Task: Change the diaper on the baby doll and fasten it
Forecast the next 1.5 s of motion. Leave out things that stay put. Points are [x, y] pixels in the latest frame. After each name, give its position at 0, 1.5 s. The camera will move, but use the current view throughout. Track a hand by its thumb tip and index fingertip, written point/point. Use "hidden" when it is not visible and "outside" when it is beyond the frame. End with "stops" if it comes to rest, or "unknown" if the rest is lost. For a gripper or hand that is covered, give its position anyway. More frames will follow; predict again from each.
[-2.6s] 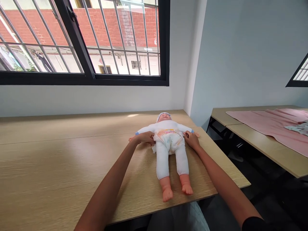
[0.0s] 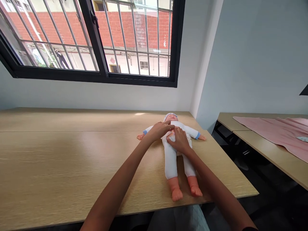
right hand: [168, 138]/[170, 128] [201, 130]/[211, 124]

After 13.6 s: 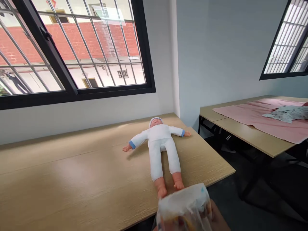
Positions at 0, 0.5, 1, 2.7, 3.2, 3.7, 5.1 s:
white diaper with colorful waistband: hidden [168, 198] [173, 191] hidden hidden [200, 190] hidden

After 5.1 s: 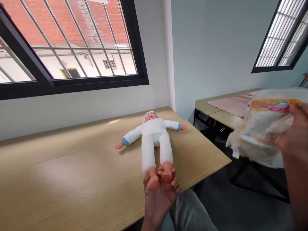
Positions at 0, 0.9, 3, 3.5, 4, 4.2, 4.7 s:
baby doll in white outfit: [155, 140] [154, 124] [158, 138] [159, 145] stops
white diaper with colorful waistband: hidden [181, 160] hidden hidden [156, 169] stops
left hand: [155, 168]/[163, 174] [146, 123]/[162, 123] [162, 164]/[176, 161] [163, 187]/[176, 182] unknown

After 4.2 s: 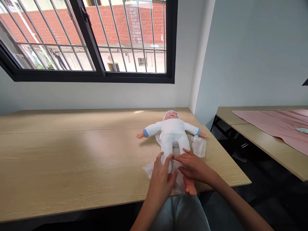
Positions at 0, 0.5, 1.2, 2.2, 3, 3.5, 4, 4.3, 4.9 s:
white diaper with colorful waistband: [176, 155] [176, 155] [175, 134] [179, 135] [176, 135] [177, 135] [176, 134] [178, 134] [175, 135]
left hand: [174, 171]/[173, 156] [159, 168]/[165, 152] [169, 140]/[165, 136] [170, 131]/[167, 133] unknown
right hand: [181, 168]/[171, 160] [188, 172]/[182, 173] [182, 127]/[179, 126] [186, 127]/[183, 127] [185, 128]/[182, 130] [185, 130]/[183, 129] [194, 128]/[194, 128] [187, 127]/[190, 126] unknown

